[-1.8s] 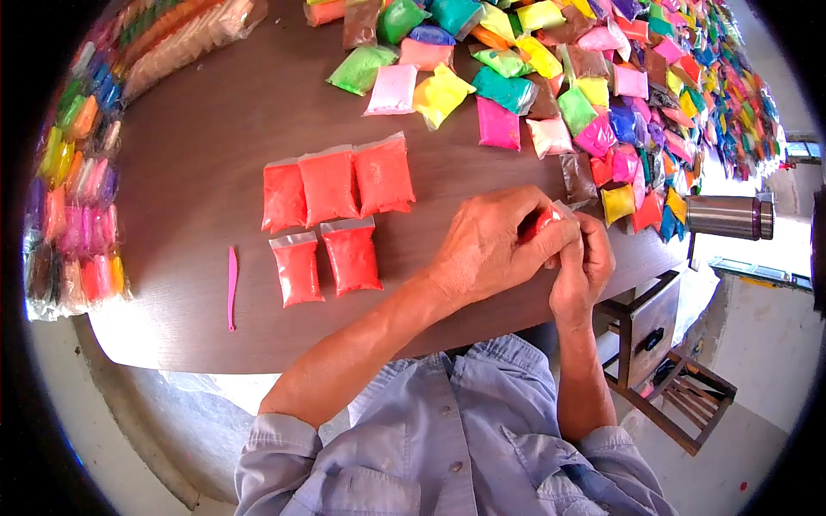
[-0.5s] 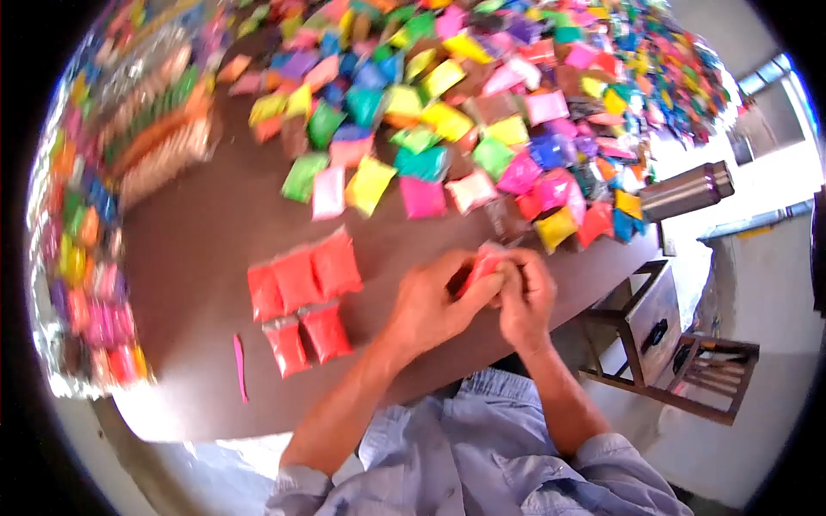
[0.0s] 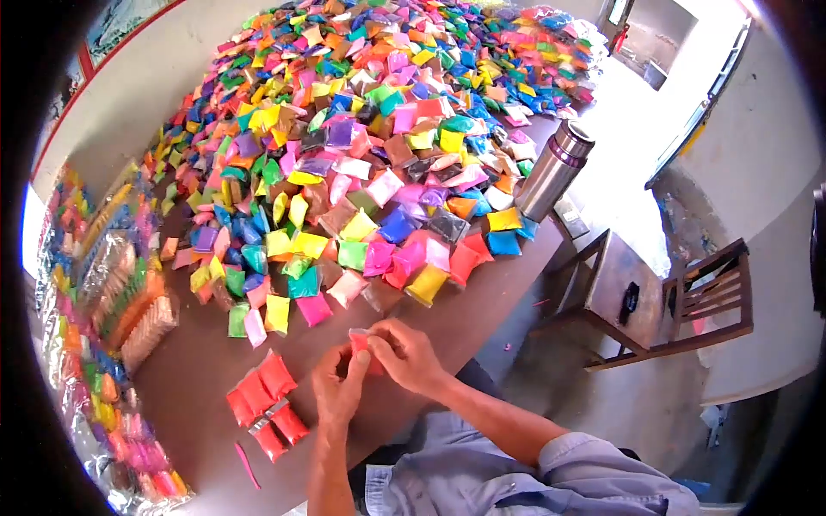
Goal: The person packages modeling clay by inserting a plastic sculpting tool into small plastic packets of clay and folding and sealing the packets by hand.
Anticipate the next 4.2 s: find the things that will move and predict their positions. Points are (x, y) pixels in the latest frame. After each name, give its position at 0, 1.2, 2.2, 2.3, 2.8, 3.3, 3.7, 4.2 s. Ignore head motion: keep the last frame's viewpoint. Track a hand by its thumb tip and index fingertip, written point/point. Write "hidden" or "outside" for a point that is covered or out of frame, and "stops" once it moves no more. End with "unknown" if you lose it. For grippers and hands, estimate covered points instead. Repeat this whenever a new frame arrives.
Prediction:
red clay packet: (365, 352) (377, 385) (380, 378) stops
pink plastic sculpting tool: (246, 464) (246, 464) (246, 464) (246, 464) (240, 455) (240, 455) (237, 460) (357, 405)
left hand: (362, 354)/(359, 349) (246, 477)/(240, 478) (243, 471)/(241, 471) (243, 472)/(240, 472) (243, 471)/(241, 471) (244, 471)/(242, 470) (241, 473)/(240, 476) (357, 424)/(349, 417)
right hand: (372, 339)/(372, 332) (371, 385)/(375, 383) (396, 376)/(389, 361) (394, 383)/(385, 368) (398, 398)/(383, 375) (398, 393)/(387, 376) stops

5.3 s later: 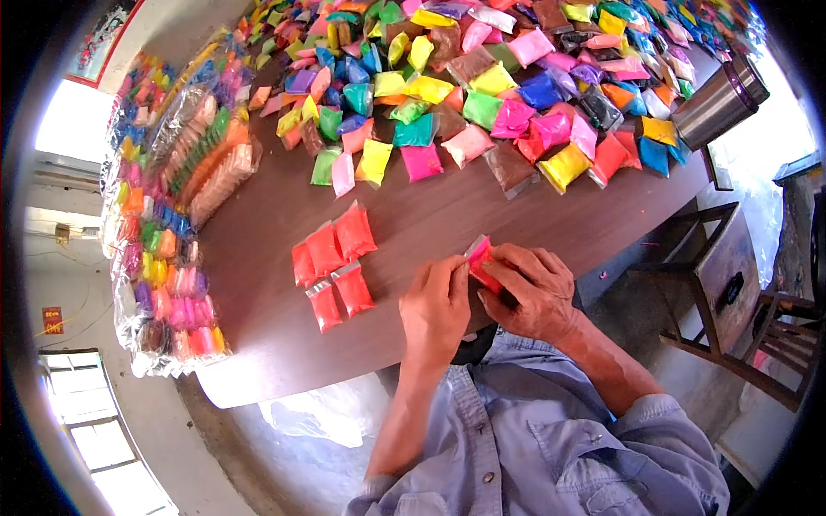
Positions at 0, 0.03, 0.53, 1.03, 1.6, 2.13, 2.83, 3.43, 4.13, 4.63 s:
pink plastic sculpting tool: (471, 254) (471, 254) (470, 242) (466, 244) (477, 254) (474, 248) (472, 270) (471, 273) (467, 258) (482, 255)
left hand: (459, 267)/(455, 262) (460, 265)/(457, 260) (460, 252)/(455, 248) (456, 254)/(452, 252) (462, 263)/(460, 258) (459, 259)/(456, 253) (457, 282)/(453, 278) (456, 286)/(452, 283) (453, 267)/(451, 265) (470, 258)/(467, 255)

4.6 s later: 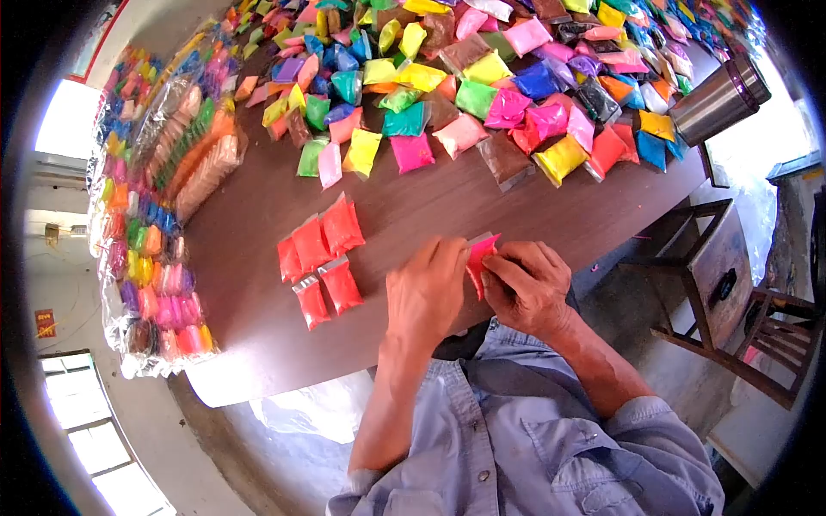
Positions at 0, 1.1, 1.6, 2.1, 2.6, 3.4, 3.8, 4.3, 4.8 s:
red clay packet: (481, 263) (478, 262) (480, 262) (481, 264) (475, 267) (474, 268) (471, 270) stops
pink plastic sculpting tool: (475, 249) (468, 257) (459, 256) (451, 255) (450, 250) (452, 264) (455, 254) (455, 272) (459, 280)
left hand: (462, 253)/(459, 249) (452, 270)/(447, 264) (443, 268)/(440, 262) (436, 269)/(433, 265) (436, 268)/(433, 263) (438, 279)/(433, 276) (442, 265)/(438, 262) (440, 286)/(435, 284) (443, 294)/(439, 290)
right hand: (486, 275)/(489, 261) (483, 274)/(489, 258) (484, 276)/(490, 260) (486, 273)/(491, 255) (491, 266)/(491, 253) (489, 265)/(487, 253) (488, 264)/(484, 247) stops

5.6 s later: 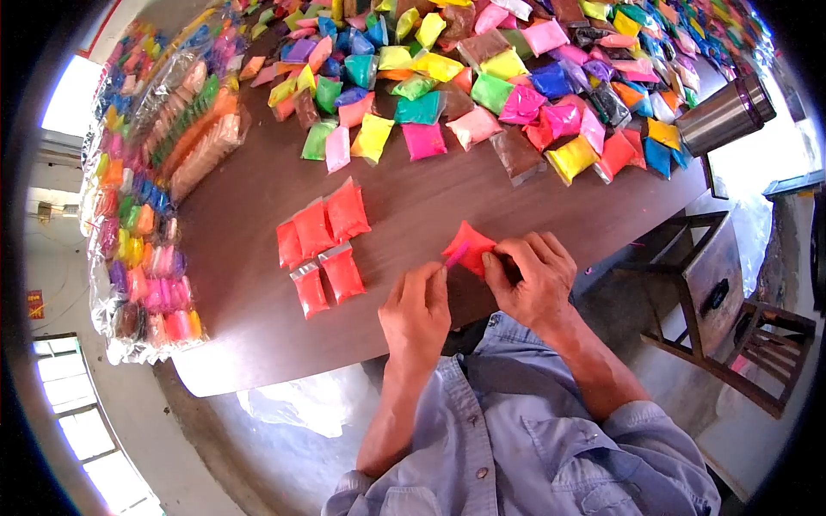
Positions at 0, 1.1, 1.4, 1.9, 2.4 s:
pink plastic sculpting tool: (454, 258) (456, 252) (459, 250) (443, 236) (451, 237)
left hand: (440, 273)/(435, 270) (445, 266)/(439, 262) (448, 266)/(443, 261) (432, 253)/(427, 248) (438, 249)/(434, 244)

